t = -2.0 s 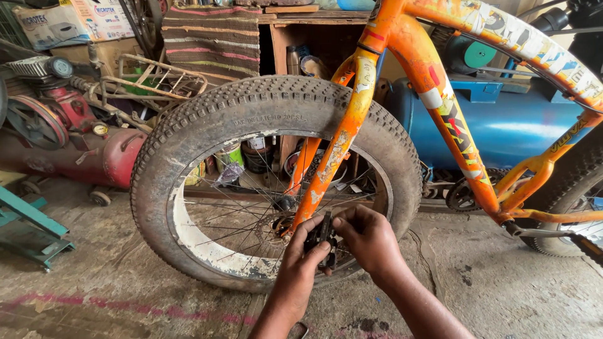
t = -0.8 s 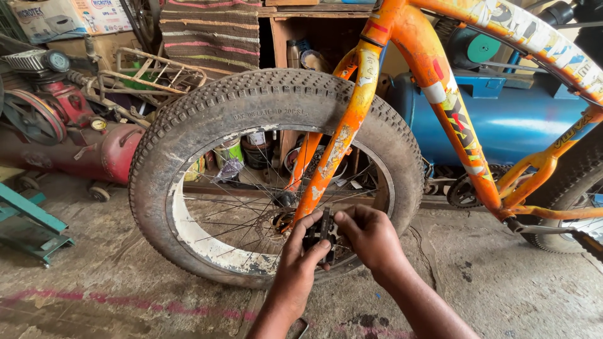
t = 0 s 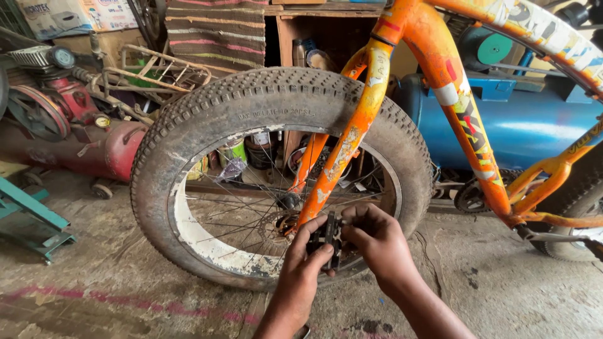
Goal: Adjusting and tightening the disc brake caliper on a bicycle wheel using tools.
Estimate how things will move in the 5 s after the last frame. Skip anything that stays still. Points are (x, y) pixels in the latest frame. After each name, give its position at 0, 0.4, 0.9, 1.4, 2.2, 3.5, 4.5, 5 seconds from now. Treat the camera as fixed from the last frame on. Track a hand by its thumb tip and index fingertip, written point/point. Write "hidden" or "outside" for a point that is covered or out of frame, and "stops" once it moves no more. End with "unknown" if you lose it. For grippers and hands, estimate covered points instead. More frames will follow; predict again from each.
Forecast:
black disc brake caliper: (330, 241) (329, 242) (313, 237) (313, 237) (311, 237) (314, 241) (299, 238) (321, 245)
left hand: (328, 247)/(327, 221) (329, 249)/(327, 223) (305, 237)/(308, 212) (304, 237)/(308, 213) (305, 238)/(309, 214) (303, 235)/(306, 219) (282, 233)/(295, 223) (303, 233)/(315, 224)
right hand: (346, 227)/(344, 218) (343, 224)/(342, 223) (326, 230)/(339, 246) (321, 238)/(326, 242) (319, 245)/(322, 241) (324, 244)/(326, 236) (332, 244)/(325, 248) (334, 237)/(332, 240)

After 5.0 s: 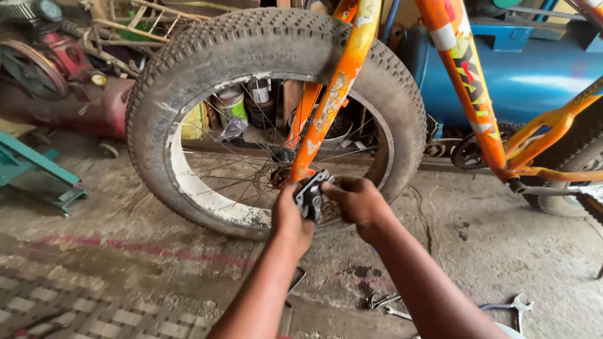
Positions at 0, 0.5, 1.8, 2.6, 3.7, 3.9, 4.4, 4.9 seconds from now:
black disc brake caliper: (312, 195) (332, 186) (328, 186) (327, 188) (324, 181) stops
left hand: (294, 184)/(306, 175) (325, 193)/(326, 187) (319, 189)/(317, 184) stops
right hand: (324, 186)/(323, 190) (341, 183)/(343, 175) (331, 179)/(337, 171) (330, 179)/(332, 172) (334, 178)/(332, 166) stops

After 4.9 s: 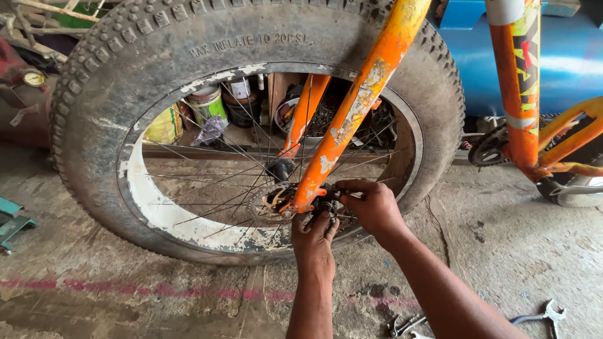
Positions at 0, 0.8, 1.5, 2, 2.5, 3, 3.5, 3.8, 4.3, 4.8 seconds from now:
black disc brake caliper: (327, 201) (329, 203) (330, 204) (333, 203) (344, 201) (334, 202) (330, 203) (331, 203) (329, 199) (330, 197)
left hand: (328, 214)/(313, 206) (331, 216)/(315, 207) (332, 217)/(326, 211) (332, 218)/(327, 213) (331, 216)/(331, 212) (333, 216)/(329, 212) (323, 216)/(322, 213) (323, 217)/(318, 208) stops
right hand: (343, 199)/(339, 185) (352, 202)/(347, 188) (346, 197)/(342, 184) (350, 195)/(345, 184) (366, 192)/(362, 183) (360, 197)/(354, 186) (358, 200)/(353, 190) (355, 203)/(352, 192) (348, 200)/(345, 189) (348, 198)/(346, 187)

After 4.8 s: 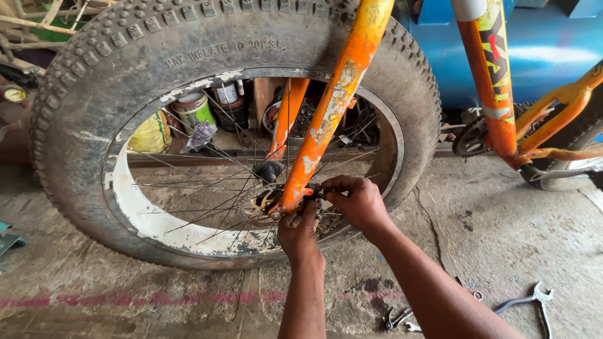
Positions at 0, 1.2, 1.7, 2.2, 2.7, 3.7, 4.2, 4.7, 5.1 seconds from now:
right hand: (330, 196)/(327, 186) (311, 201)/(318, 204) (309, 200)/(317, 203) (307, 201)/(317, 205) (304, 199)/(316, 203) (303, 198)/(316, 202) (307, 194)/(316, 201) (312, 194)/(317, 202) (305, 196)/(316, 201)

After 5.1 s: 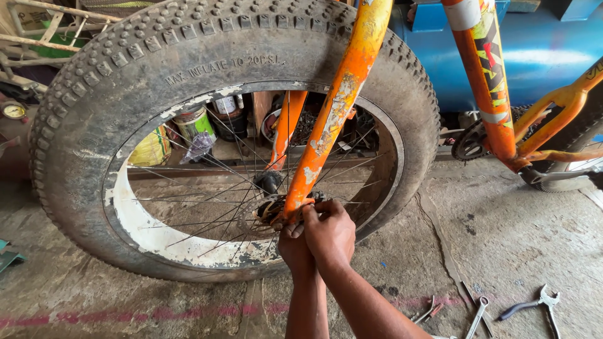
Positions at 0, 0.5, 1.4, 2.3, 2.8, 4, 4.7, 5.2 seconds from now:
black disc brake caliper: (318, 199) (317, 199) (317, 200) (320, 200) (316, 207) (319, 226) (322, 215) (317, 215)
left hand: (310, 218)/(302, 213) (308, 219)/(303, 214) (309, 220)/(302, 216) (308, 222)/(305, 221) (312, 220)/(307, 219) (317, 256)/(312, 250) (314, 237)/(309, 235) (306, 237)/(304, 235)
right hand: (307, 205)/(318, 209) (310, 202)/(319, 207) (308, 204)/(317, 209) (313, 203)/(317, 208) (339, 199)/(339, 205) (342, 244)/(337, 201) (328, 239)/(326, 201) (324, 240)/(322, 206)

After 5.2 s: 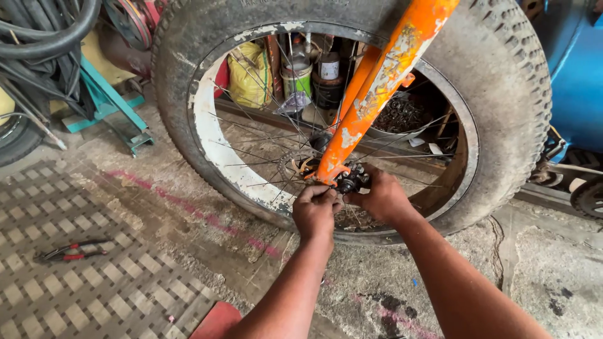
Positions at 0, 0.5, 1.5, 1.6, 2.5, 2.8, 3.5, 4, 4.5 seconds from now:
left hand: (333, 192)/(331, 189) (338, 193)/(340, 195) (339, 195)/(338, 198) (335, 192)/(342, 204) (336, 192)/(333, 198) (339, 199)/(336, 202) (332, 193)/(336, 200) (336, 197)/(337, 201) (333, 193)/(338, 207)

